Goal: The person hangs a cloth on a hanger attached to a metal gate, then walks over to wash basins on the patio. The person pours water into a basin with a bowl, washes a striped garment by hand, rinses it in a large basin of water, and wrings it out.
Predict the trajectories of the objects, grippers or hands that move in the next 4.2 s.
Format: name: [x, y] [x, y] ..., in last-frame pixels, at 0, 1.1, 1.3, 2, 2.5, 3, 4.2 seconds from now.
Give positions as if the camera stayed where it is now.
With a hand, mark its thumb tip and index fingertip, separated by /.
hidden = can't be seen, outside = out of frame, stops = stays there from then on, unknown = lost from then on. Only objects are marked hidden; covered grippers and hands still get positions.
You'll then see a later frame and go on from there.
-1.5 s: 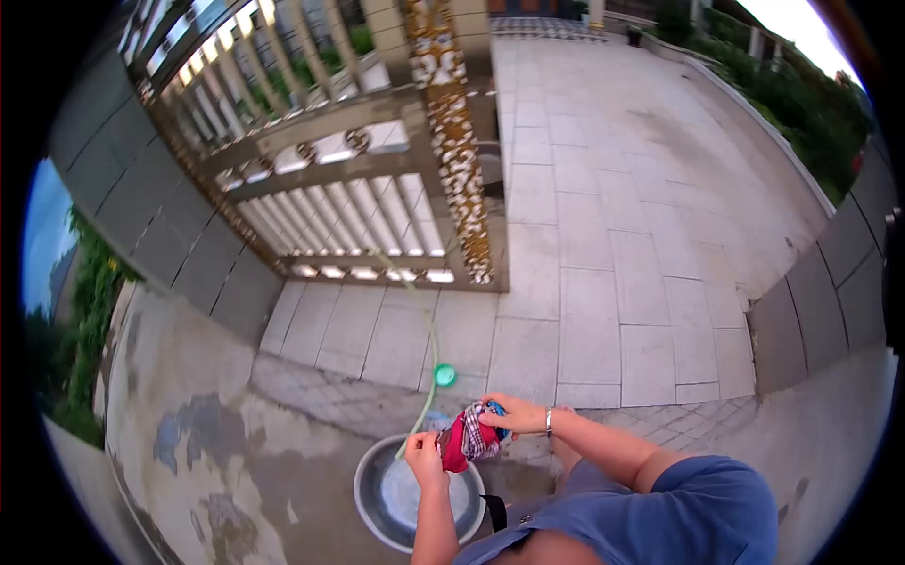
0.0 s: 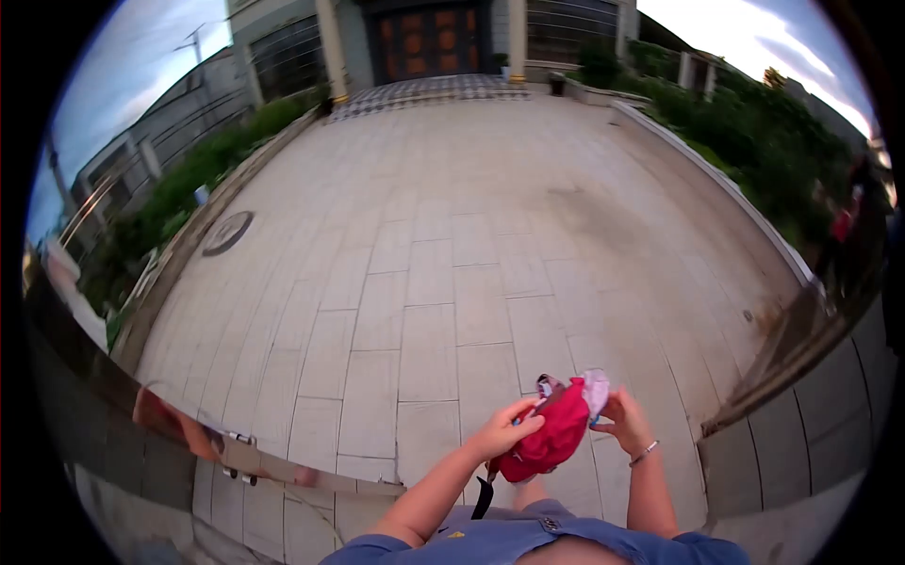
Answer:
pink and brown patterned cloth: [552, 427] [304, 238] [280, 234] [217, 238] [204, 217] [227, 216] [225, 217]
left hand: [541, 419]/[546, 402] [296, 264]/[299, 263] [254, 253]/[258, 251] [194, 232]/[196, 234] [192, 196]/[193, 200] [215, 217]/[214, 220] [235, 223]/[235, 228]
right hand: [619, 388]/[599, 397] [304, 206]/[300, 212] [294, 210]/[294, 214] [248, 234]/[242, 239] [213, 227]/[208, 235] [224, 217]/[220, 228] [202, 214]/[197, 215]

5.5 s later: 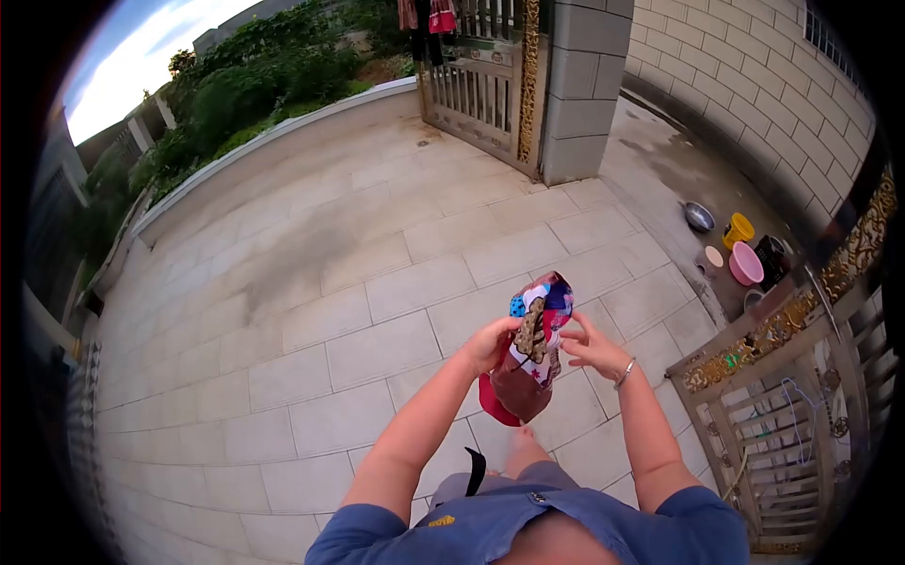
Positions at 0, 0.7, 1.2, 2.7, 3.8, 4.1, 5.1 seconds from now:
pink and brown patterned cloth: [526, 350] [495, 196] [567, 202] [806, 433] [786, 430] [781, 430] [805, 409]
light blue wire hanger: [800, 421] [800, 421] [800, 421] [800, 421] [801, 417] [810, 411] [822, 401]
left hand: [521, 321]/[542, 325] [475, 227]/[478, 226] [555, 204]/[565, 203] [794, 438]/[798, 438] [787, 415]/[785, 405] [786, 407]/[785, 400] [795, 375]/[796, 375]
right hand: [562, 343]/[570, 314] [513, 183]/[510, 176] [568, 197]/[597, 192] [802, 439]/[816, 439] [793, 431]/[797, 431] [813, 429]/[817, 428] [825, 420]/[823, 423]

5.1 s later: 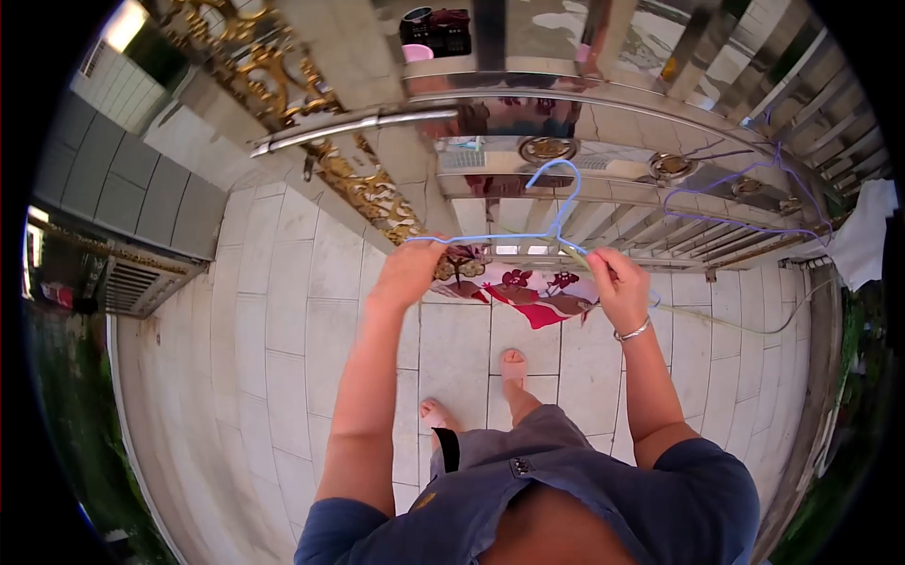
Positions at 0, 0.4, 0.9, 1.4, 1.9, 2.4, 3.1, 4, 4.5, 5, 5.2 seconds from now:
pink and brown patterned cloth: [512, 290] [320, 344] [203, 431] [189, 444] [160, 410] [132, 380] [91, 352] [60, 251] [54, 246] [53, 246] [48, 253]
light blue wire hanger: [537, 243] [278, 317] [147, 404] [139, 428] [120, 414] [99, 373] [71, 343] hidden hidden hidden hidden
left hand: [434, 258]/[444, 245] [318, 407]/[308, 398] [214, 433]/[214, 433] [181, 415]/[178, 419] [141, 433]/[141, 438] [115, 404]/[116, 401] [72, 359]/[73, 360] [46, 285]/[47, 279] [47, 269]/[47, 260] [47, 270]/[47, 264] [42, 278]/[42, 275]
right hand: [591, 255]/[596, 255] [311, 347]/[321, 341] [155, 413]/[162, 411] [142, 418]/[147, 417] [117, 403]/[121, 400] [96, 364]/[99, 362] [72, 341]/[68, 333] unknown

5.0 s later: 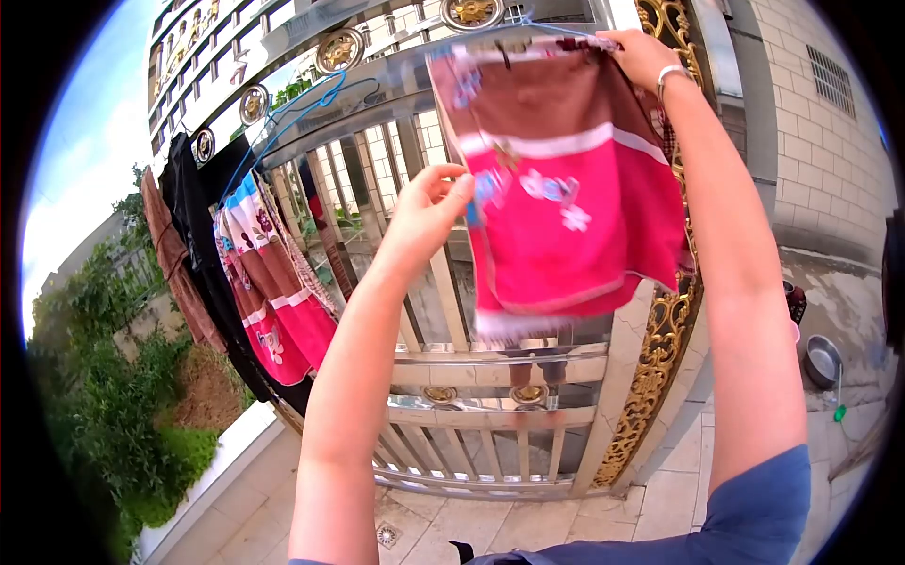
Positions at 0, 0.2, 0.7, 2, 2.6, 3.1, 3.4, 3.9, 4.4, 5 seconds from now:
pink and brown patterned cloth: [559, 184] [552, 160] [564, 385] [555, 176] [533, 197] stops
light blue wire hanger: [516, 27] [560, 10] [472, 261] [511, 32] [493, 55] stops
pink and brown cloth with blue band: [276, 280] [276, 280] [276, 280] [276, 280] [276, 280] [289, 272] [284, 257] [264, 266] [257, 257] [264, 255]
darker blue wire hanger: [300, 113] [300, 113] [300, 113] [300, 113] [300, 113] [270, 134] [263, 126] [265, 136] [245, 137] [251, 131]
left hand: [472, 181]/[468, 173] [401, 156]/[404, 150] [389, 124]/[431, 166] [424, 53]/[406, 44] [334, 202]/[317, 173] [241, 206]/[220, 189] [229, 192]/[217, 181] [214, 193]/[204, 185] [203, 188]/[192, 184] [206, 186]/[195, 179]
right hand: [610, 48]/[601, 35] [639, 52]/[627, 34] [613, 244]/[578, 218] [615, 53]/[595, 36] [527, 78]/[516, 40] [317, 114]/[333, 102] [289, 108]/[310, 100] [302, 141]/[335, 135] [229, 119]/[258, 101] [256, 114]/[273, 101]

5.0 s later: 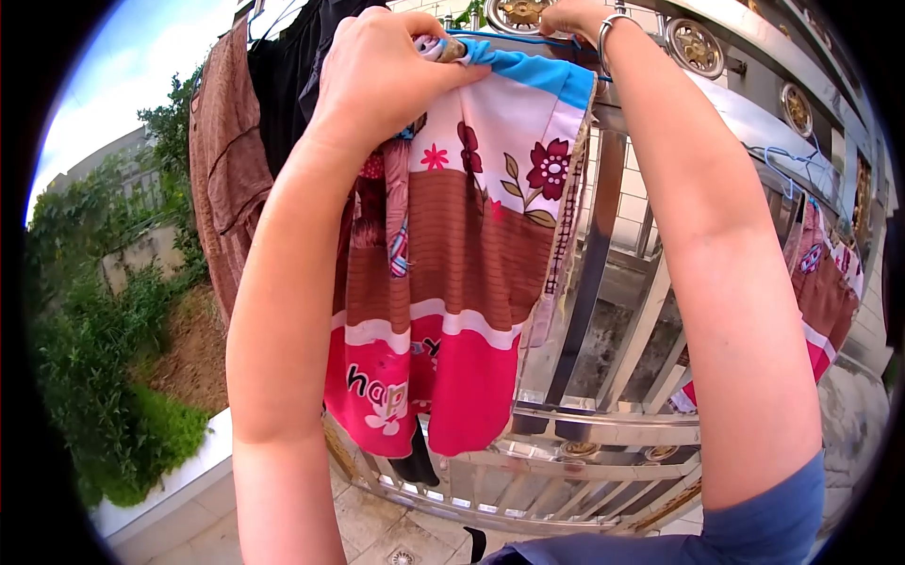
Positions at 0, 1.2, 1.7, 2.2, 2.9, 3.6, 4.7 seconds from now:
pink and brown cloth with blue band: [452, 247] [553, 267] [529, 294] [517, 309] [517, 309] hidden hidden
darker blue wire hanger: [509, 41] [699, 93] hidden hidden hidden hidden hidden
left hand: [476, 72]/[432, 46] [399, 76]/[408, 82] [373, 83]/[382, 81] [395, 443]/[398, 434] outside [782, 518]/[782, 510] [837, 427]/[834, 425]
right hand: [529, 23]/[551, 24] [745, 114]/[752, 145] [743, 184]/[732, 188] [682, 493]/[683, 482] unknown

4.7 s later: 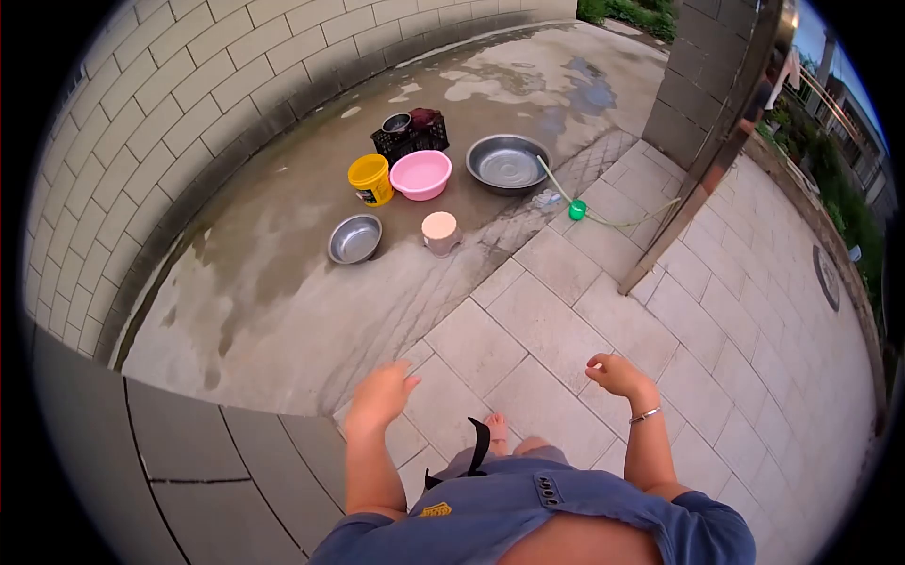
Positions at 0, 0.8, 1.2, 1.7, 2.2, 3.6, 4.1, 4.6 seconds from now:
small dark steel bowl: [397, 123] [397, 123] [397, 123] [397, 123] [397, 123] [409, 142] [427, 146] [436, 144]
left hand: [413, 381]/[402, 371] [429, 168]/[423, 170] [413, 125]/[408, 127] [402, 126]/[399, 130] [404, 173]/[403, 176] [411, 190]/[410, 193] [411, 167]/[413, 169] [412, 157]/[414, 158]
right hand: [590, 370]/[593, 367] [515, 146]/[517, 148] [486, 128]/[489, 132] [457, 118]/[459, 120] [429, 125]/[428, 118] [423, 140]/[422, 132] [440, 146]/[443, 140] [449, 145]/[452, 139]

